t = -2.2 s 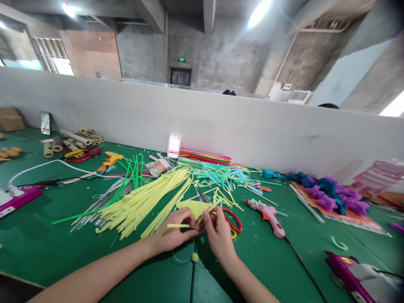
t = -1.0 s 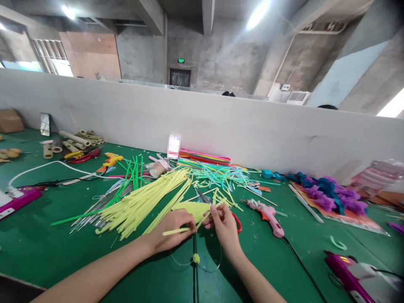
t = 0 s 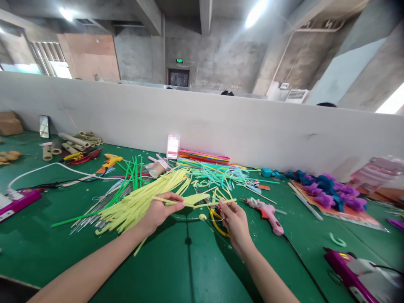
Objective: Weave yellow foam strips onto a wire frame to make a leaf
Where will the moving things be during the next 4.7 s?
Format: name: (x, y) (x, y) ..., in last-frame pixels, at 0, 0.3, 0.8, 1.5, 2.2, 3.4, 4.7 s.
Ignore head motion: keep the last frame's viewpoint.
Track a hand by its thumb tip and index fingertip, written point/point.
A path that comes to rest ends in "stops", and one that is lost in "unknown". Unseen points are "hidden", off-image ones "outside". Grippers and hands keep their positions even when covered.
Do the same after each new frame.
yellow woven leaf on wire frame: (193, 199) (193, 195) (191, 192) (187, 196) (184, 195) (190, 209) (192, 208)
yellow fuzzy strip: (194, 206) (194, 204) (195, 204) (195, 199) (197, 199) (189, 228) (197, 225)
left hand: (184, 204)/(183, 201) (183, 204)/(182, 201) (183, 203)/(182, 200) (175, 192)/(172, 189) (169, 186)/(166, 184) (173, 191)/(175, 196) (167, 200)/(166, 204)
right hand: (220, 199)/(222, 208) (222, 199)/(223, 205) (223, 199)/(223, 204) (225, 199)/(224, 203) (228, 198)/(228, 202) (222, 203)/(216, 215) (202, 220)/(202, 208)

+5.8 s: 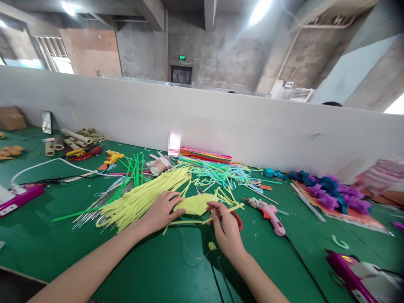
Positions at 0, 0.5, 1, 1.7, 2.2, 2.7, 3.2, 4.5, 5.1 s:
yellow woven leaf on wire frame: (195, 205) (188, 208) (188, 208) (189, 211) (183, 200) (183, 203) (186, 207) (185, 202) (192, 216)
yellow fuzzy strip: (202, 222) (195, 229) (195, 223) (193, 228) (189, 215) (189, 218) (191, 223) (190, 218) (192, 261)
left hand: (184, 210)/(186, 200) (182, 204)/(182, 199) (182, 201)/(182, 199) (183, 203)/(185, 196) (176, 192)/(179, 188) (178, 194)/(180, 189) (180, 196)/(183, 191) (178, 194)/(181, 190) (186, 208)/(191, 202)
right hand: (214, 211)/(207, 205) (199, 229)/(195, 222) (201, 225)/(197, 222) (225, 205)/(222, 196) (218, 207)/(215, 199) (214, 212)/(209, 206) (211, 214)/(203, 207) (208, 213)/(215, 195) (185, 247)/(189, 249)

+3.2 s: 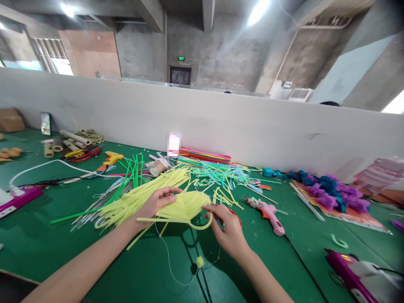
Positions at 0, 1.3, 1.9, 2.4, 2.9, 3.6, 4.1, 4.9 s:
yellow woven leaf on wire frame: (185, 207) (184, 203) (192, 216) (191, 215) (192, 219) (192, 219) (183, 202) (183, 220)
yellow fuzzy strip: (190, 223) (189, 219) (191, 261) (204, 259) (197, 242) (196, 237) (188, 217) (191, 236)
left hand: (179, 197)/(182, 191) (177, 195)/(180, 190) (185, 209)/(190, 203) (185, 208)/(189, 201) (187, 214)/(192, 211) (185, 211)/(190, 208) (171, 196)/(177, 191) (184, 218)/(188, 207)
right hand: (211, 215)/(202, 208) (207, 214)/(214, 195) (184, 247)/(189, 250) (199, 243)/(203, 248) (201, 225)/(203, 219) (204, 222)/(201, 218) (212, 205)/(221, 221) (203, 213)/(204, 218)

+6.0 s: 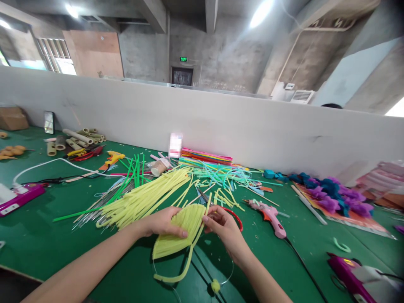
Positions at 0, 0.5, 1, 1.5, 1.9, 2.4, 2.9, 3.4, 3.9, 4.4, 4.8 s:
yellow woven leaf on wire frame: (182, 229) (179, 221) (178, 218) (178, 222) (182, 219) (184, 217) (186, 215) (184, 219) (176, 234) (177, 237) (176, 241)
yellow fuzzy strip: (192, 247) (190, 234) (191, 225) (191, 226) (192, 227) (191, 228) (192, 227) (189, 233) (189, 237) (191, 241) (191, 245)
left hand: (189, 239)/(194, 222) (188, 225)/(190, 209) (190, 219)/(189, 208) (192, 223)/(190, 202) (190, 237)/(187, 230) (187, 233)/(186, 234) (188, 236)/(193, 232) (195, 229)/(191, 205) (192, 236)/(196, 218) (191, 234)/(197, 225) (189, 236)/(196, 232)
right hand: (204, 217)/(206, 216) (198, 226)/(206, 212) (196, 227)/(194, 226) (194, 229)/(192, 230) (196, 224)/(195, 229) (195, 222)/(194, 226) (195, 221)/(194, 226) (197, 219)/(196, 222) (192, 223)/(192, 229) (193, 225)/(194, 230) (200, 215)/(208, 217)

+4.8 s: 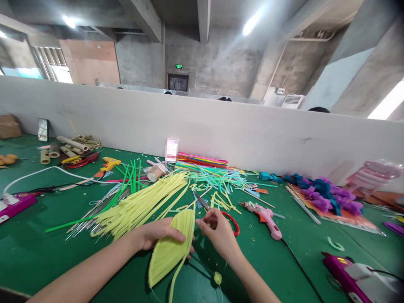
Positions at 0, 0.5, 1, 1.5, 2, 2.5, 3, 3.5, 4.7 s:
yellow woven leaf on wire frame: (172, 247) (170, 247) (168, 249) (167, 251) (168, 252) (163, 261) (164, 261) stops
yellow fuzzy strip: (188, 250) (188, 249) (185, 255) (186, 253) (187, 254) (182, 261) stops
left hand: (186, 241)/(193, 236) (186, 249)/(192, 237) (184, 252)/(192, 242) (184, 253)/(192, 242) (185, 252)/(193, 240) (188, 252)/(190, 243) (191, 244)/(192, 244) (192, 235)/(191, 243) (191, 220)/(186, 229)
right hand: (196, 220)/(204, 221) (186, 241)/(193, 233) (186, 253)/(186, 230) (190, 240)/(195, 228) (195, 228)/(198, 223) (188, 232)/(192, 228) (189, 227)/(193, 225) (189, 226)/(192, 226) (193, 222)/(193, 225)

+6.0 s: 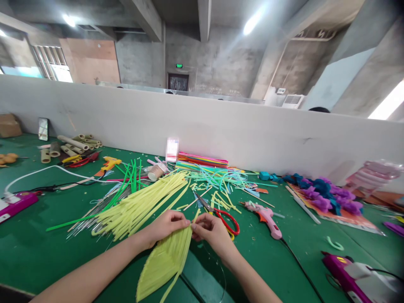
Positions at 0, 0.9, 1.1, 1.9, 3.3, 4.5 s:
left hand: (192, 222)/(186, 231) (191, 221)/(184, 229) (190, 221)/(183, 229) (193, 224)/(186, 233) (190, 220)/(184, 226) (190, 221)/(190, 223)
right hand: (192, 224)/(195, 225) (191, 223)/(195, 227) (192, 223)/(193, 227) (193, 219)/(199, 230) (188, 238)/(186, 237) (184, 234)/(188, 233)

